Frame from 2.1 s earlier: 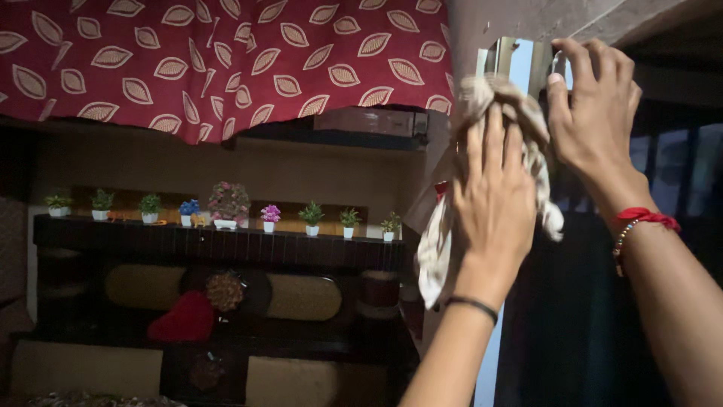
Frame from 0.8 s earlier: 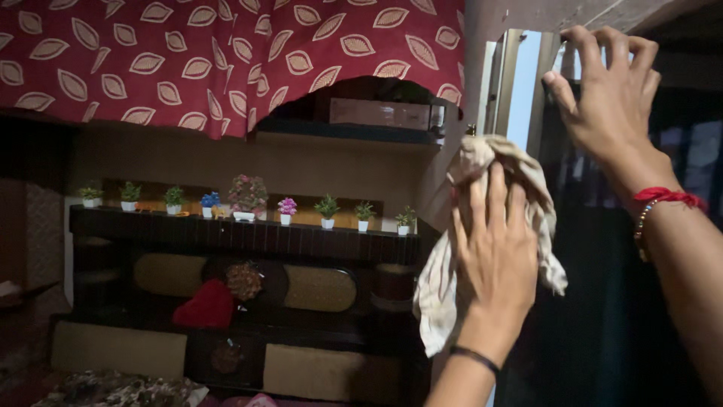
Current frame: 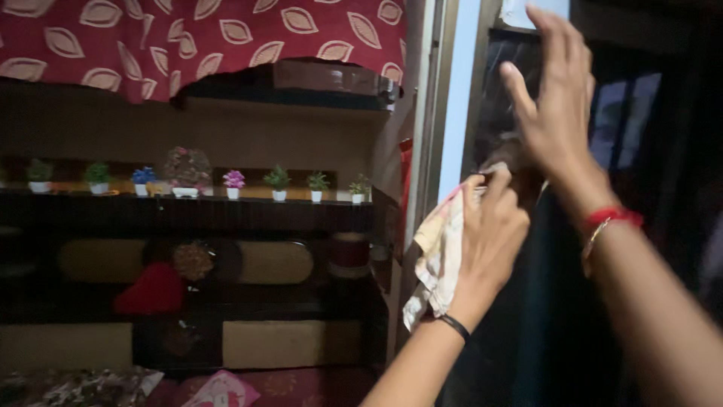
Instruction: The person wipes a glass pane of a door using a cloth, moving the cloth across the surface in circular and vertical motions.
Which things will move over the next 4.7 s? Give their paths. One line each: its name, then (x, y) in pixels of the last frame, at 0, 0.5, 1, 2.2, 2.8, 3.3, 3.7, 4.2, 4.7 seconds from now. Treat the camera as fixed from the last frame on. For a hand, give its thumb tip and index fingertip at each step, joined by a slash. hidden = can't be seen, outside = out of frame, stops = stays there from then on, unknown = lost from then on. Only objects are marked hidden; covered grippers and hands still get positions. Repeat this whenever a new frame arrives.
beige cleaning cloth with pink patch: (446, 240) (531, 162) (531, 197) (523, 330) (507, 346) (528, 322) (542, 344) (566, 330) outside
left hand: (533, 231)/(531, 206) (537, 177)/(556, 145) (542, 170)/(545, 144) (493, 203)/(533, 157) (498, 217)/(536, 172) (552, 218)/(557, 179) (565, 221)/(580, 190) (613, 226)/(649, 189) (626, 276)/(660, 239)
right hand: (506, 72)/(531, 25) (545, 196)/(555, 181) (507, 198)/(534, 162) (584, 279)/(601, 259) (572, 282)/(586, 251) (550, 210)/(570, 180) (602, 277)/(619, 240) (576, 244)/(587, 221) (578, 307)/(593, 287)

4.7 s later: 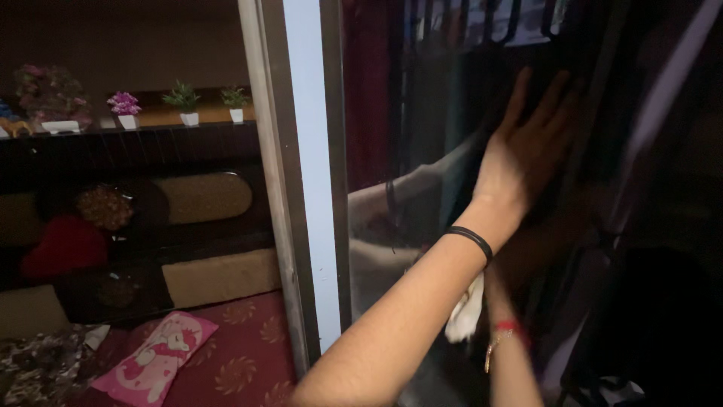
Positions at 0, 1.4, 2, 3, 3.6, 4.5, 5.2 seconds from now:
beige cleaning cloth with pink patch: (468, 308) (473, 341) hidden hidden hidden outside outside
left hand: (545, 153)/(584, 103) (570, 234)/(586, 192) (530, 317)/(562, 286) (516, 347)/(533, 323) (505, 384)/(523, 352) (490, 406)/(508, 380) (500, 400)/(512, 376)
right hand: (503, 196)/(519, 173) (497, 297)/(511, 281) (500, 322)/(512, 307) (489, 350)/(500, 335) (496, 389)/(507, 378) outside/(508, 404) (508, 397)/(519, 389)

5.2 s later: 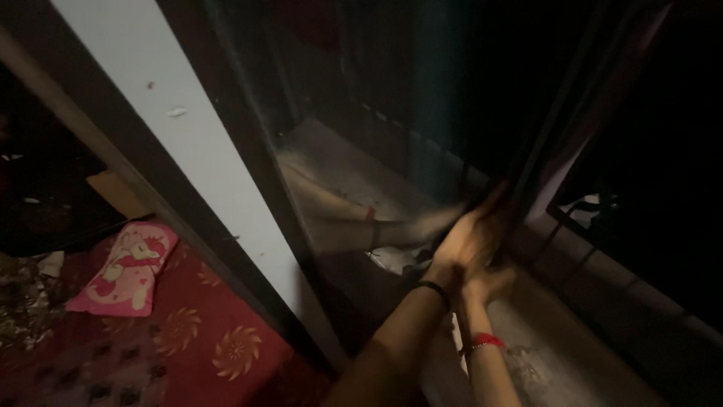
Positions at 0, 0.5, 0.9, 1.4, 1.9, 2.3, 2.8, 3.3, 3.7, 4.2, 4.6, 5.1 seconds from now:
beige cleaning cloth with pink patch: (458, 330) (458, 304) (459, 260) (466, 35) (546, 4) outside outside outside outside outside outside outside
left hand: (482, 259)/(494, 233) (525, 181)/(556, 132) (517, 32)/outside outside outside outside outside unknown

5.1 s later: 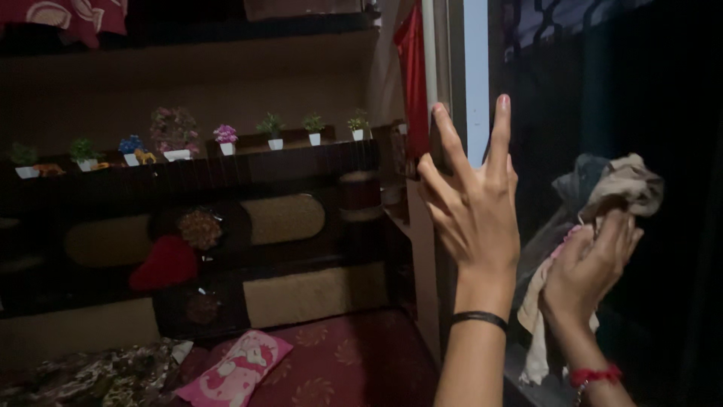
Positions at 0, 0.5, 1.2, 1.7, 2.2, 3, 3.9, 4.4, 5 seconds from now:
beige cleaning cloth with pink patch: (599, 215) (610, 219) (633, 244) (626, 207) (536, 229) (533, 263) (465, 212) (484, 189) (550, 267)
left hand: (500, 162)/(505, 99) (499, 166)/(506, 101) (499, 217)/(506, 160) (502, 224)/(507, 167) (505, 238)/(507, 173) (483, 232)/(444, 182) (444, 236)/(457, 234) (439, 239)/(455, 219) (519, 306)/(439, 263)
right hand: (584, 226)/(617, 200) (604, 222)/(619, 204) (630, 245)/(642, 235) (612, 221)/(627, 188) (520, 271)/(532, 235) (530, 305)/(531, 268) (444, 257)/(452, 223) (474, 233)/(475, 189) (530, 306)/(555, 269)

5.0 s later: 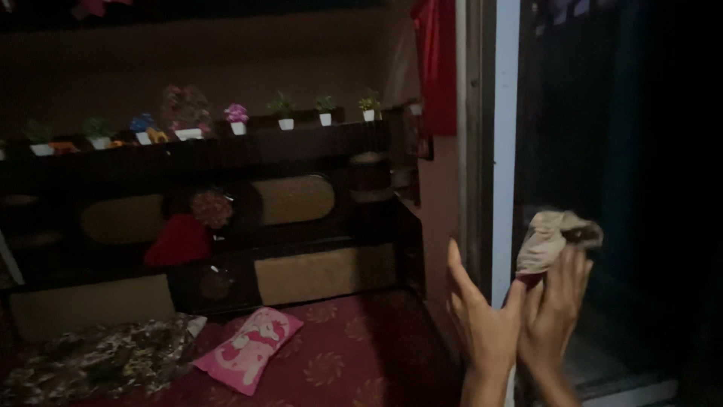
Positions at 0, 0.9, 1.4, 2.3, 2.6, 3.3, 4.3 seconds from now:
beige cleaning cloth with pink patch: (554, 243) (617, 290) (637, 321) (600, 324) (598, 330) outside (548, 357)
left hand: (523, 277)/(448, 239) (526, 274)/(447, 242) (531, 279)/(447, 247) (530, 295)/(448, 262) (531, 301)/(447, 266) (500, 308)/(448, 273) (520, 356)/(459, 329)
right hand: (534, 280)/(558, 245) (588, 297)/(589, 297) (616, 331)/(623, 330) (558, 341)/(563, 330) (565, 344)/(565, 350) outside/(538, 394) (505, 390)/(526, 351)

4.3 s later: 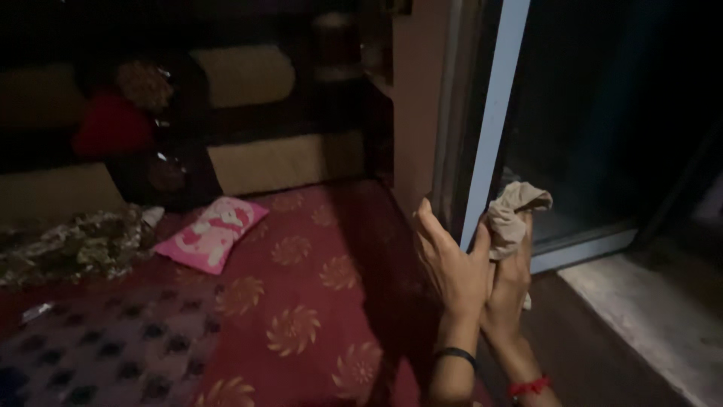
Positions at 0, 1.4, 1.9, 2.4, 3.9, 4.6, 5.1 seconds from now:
beige cleaning cloth with pink patch: (514, 220) (582, 216) (593, 234) (606, 241) (524, 274) (589, 244) (553, 265)
left hand: (487, 220)/(426, 197) (480, 241)/(409, 225) (485, 247)/(412, 230) (484, 245)/(412, 229) (453, 252)/(416, 231) (477, 247)/(412, 232) (477, 247)/(423, 234)
right hand: (466, 252)/(493, 216) (564, 204)/(565, 213) (568, 226)/(580, 236) (586, 233)/(608, 235) (508, 290)/(508, 275) (591, 231)/(582, 233) (531, 262)/(518, 266)

